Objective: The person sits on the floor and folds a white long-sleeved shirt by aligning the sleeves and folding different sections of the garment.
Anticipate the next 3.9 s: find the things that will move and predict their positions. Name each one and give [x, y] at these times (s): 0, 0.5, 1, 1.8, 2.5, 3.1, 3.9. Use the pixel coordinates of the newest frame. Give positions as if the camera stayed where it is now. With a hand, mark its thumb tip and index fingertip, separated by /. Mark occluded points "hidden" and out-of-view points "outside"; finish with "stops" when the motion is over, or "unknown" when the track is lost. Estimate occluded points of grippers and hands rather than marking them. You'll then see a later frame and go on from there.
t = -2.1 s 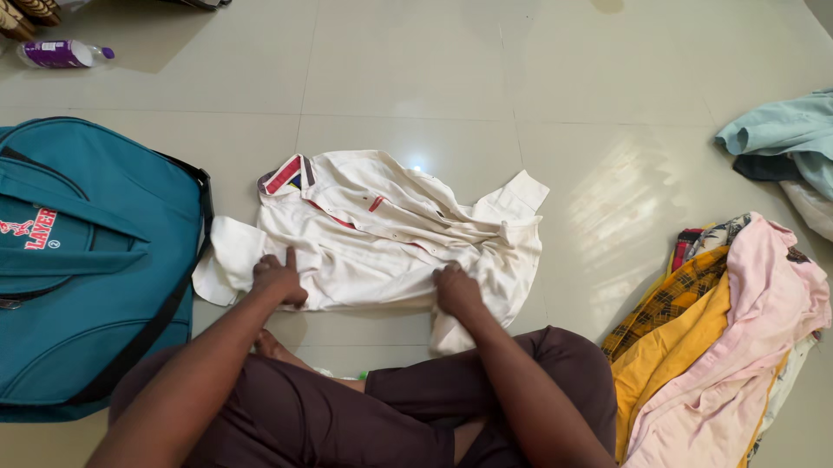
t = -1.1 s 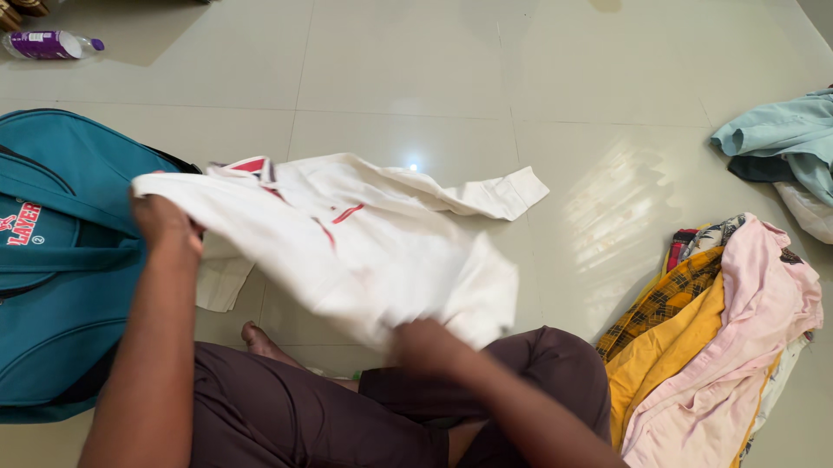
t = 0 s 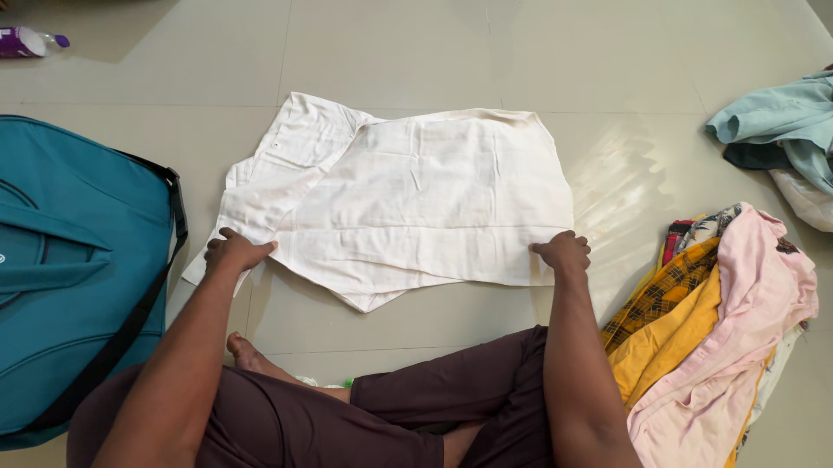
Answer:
white long-sleeved shirt: [404, 205] [409, 213] [410, 214] [412, 204] [413, 202] [411, 220] [417, 231]
left hand: [276, 246]/[220, 226] [242, 222]/[236, 216] [289, 240]/[243, 225] [300, 257]/[311, 236] [336, 257]/[329, 251] [285, 299]/[261, 303] [319, 211]/[298, 195]
right hand: [528, 246]/[570, 238] [547, 260]/[570, 248] [461, 291]/[466, 261] [463, 235]/[469, 241] [509, 242]/[532, 221] [523, 233]/[540, 217] [462, 254]/[472, 247]

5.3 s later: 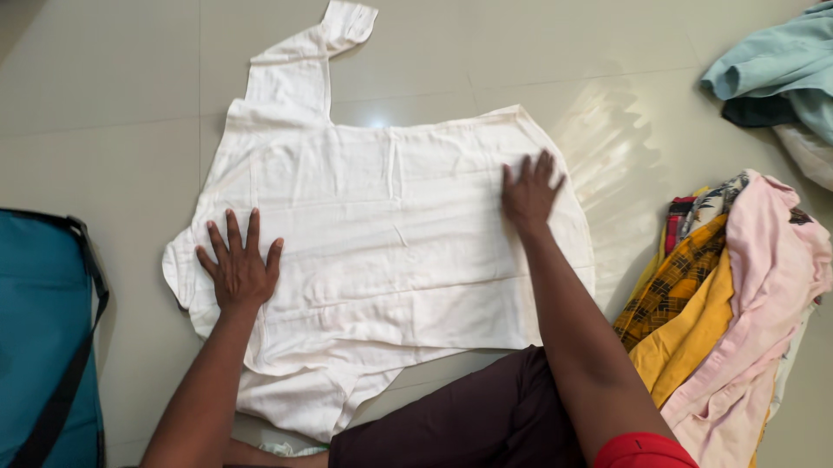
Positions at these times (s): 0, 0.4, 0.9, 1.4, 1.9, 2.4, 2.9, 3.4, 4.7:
left hand: [281, 243]/[253, 211] [282, 242]/[255, 211] [285, 242]/[256, 211] [284, 241]/[254, 210] [284, 237]/[254, 206] [290, 240]/[258, 211] [339, 431]/[356, 391] [369, 407]/[387, 378] [344, 393]/[338, 397]
right hand: [499, 167]/[518, 150] [434, 181]/[435, 150] [457, 233]/[453, 201] [508, 221]/[511, 191] [360, 329]/[331, 284] [490, 306]/[505, 300] [464, 290]/[484, 289] [462, 296]/[476, 285] [467, 273]/[476, 232]

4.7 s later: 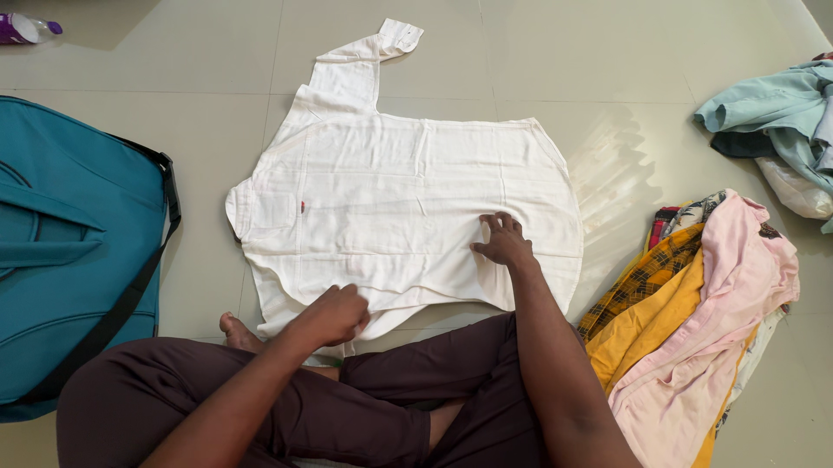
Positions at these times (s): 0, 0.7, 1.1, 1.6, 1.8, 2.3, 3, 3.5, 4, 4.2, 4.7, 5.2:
left hand: [357, 322]/[352, 326] [353, 320]/[357, 327] [364, 372]/[373, 381] [366, 357]/[359, 340] [342, 298]/[326, 288] [292, 263]/[240, 244] [282, 278]/[247, 254] [263, 283]/[270, 269] [262, 298]/[288, 260] [263, 293]/[288, 258] [267, 312]/[302, 274] [278, 305]/[293, 296]
right hand: [472, 249]/[483, 218] [472, 247]/[484, 216] [471, 248]/[484, 218] [473, 245]/[485, 218] [473, 245]/[484, 220] [430, 320]/[427, 274] [424, 294]/[413, 280] [464, 281]/[455, 261] [478, 285]/[474, 277] [482, 285]/[478, 278] [485, 288]/[480, 280] [489, 292]/[482, 286]

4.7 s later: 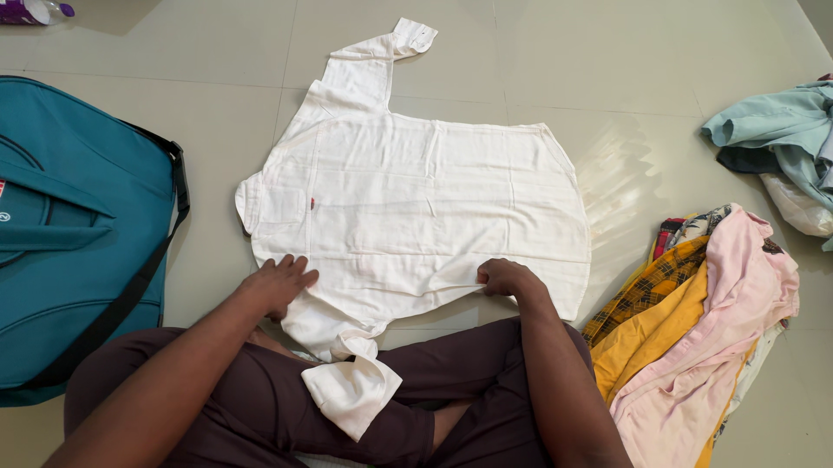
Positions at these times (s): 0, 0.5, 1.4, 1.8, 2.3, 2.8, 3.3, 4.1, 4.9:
left hand: [272, 311]/[308, 274] [283, 304]/[298, 296] [272, 283]/[287, 269] [274, 274]/[284, 265] [272, 271]/[284, 257] [271, 270]/[282, 260] [272, 271]/[281, 261] [273, 272]/[287, 261] [274, 284]/[286, 275]
right hand: [491, 294]/[486, 286] [494, 299]/[487, 292] [518, 288]/[507, 281] [526, 287]/[521, 282] [546, 296]/[537, 292] [541, 292]/[535, 290] stops

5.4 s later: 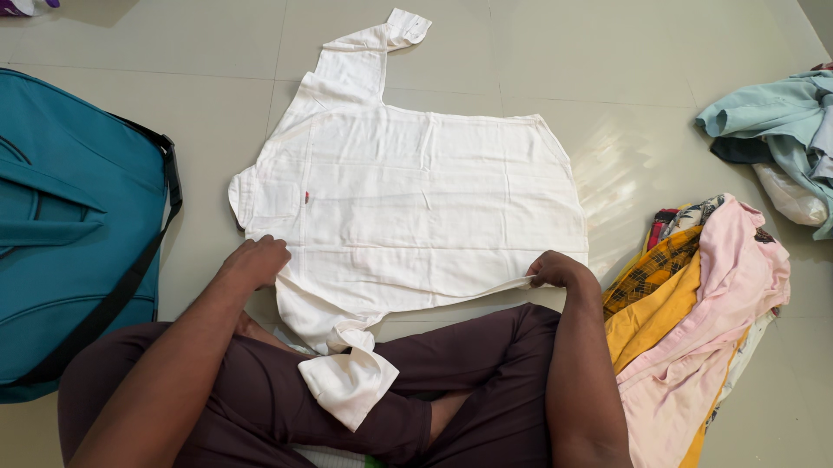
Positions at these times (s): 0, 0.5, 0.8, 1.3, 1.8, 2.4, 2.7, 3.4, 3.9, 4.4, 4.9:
left hand: [265, 269]/[275, 267] [271, 270]/[278, 271] [276, 270]/[281, 268] [270, 273]/[278, 272] [270, 272]/[279, 273] [272, 270]/[277, 273] [263, 275]/[268, 277] [257, 262]/[259, 259] [271, 239]/[265, 238] [265, 250]/[261, 251] [283, 240]/[286, 239]
right hand: [530, 286]/[526, 280] [530, 287]/[528, 280] [530, 286]/[527, 280] [531, 289]/[528, 283] [532, 290]/[529, 283] [532, 293]/[529, 285] [540, 298]/[537, 290] [553, 266]/[553, 265] [558, 245]/[577, 231] [564, 255]/[571, 240] [562, 222]/[566, 222]

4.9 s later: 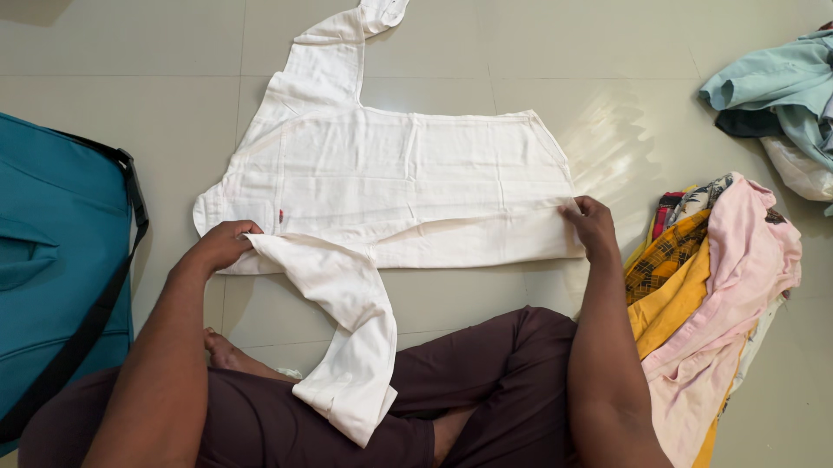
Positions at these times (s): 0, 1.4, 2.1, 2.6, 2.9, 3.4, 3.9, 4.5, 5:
left hand: [257, 245]/[260, 243] [262, 236]/[257, 233] [250, 251]/[237, 253] [246, 231]/[239, 239] [253, 233]/[244, 237] [291, 188]/[281, 188] [307, 173]/[282, 172] [309, 168]/[297, 154] [354, 225]/[333, 187]
right hand: [555, 212]/[559, 211] [595, 197]/[592, 189] [559, 214]/[570, 214] [561, 227]/[575, 231] [570, 219]/[583, 219] [397, 240]/[395, 227] [388, 243]/[382, 207] [385, 239]/[380, 206] [506, 210]/[518, 183]

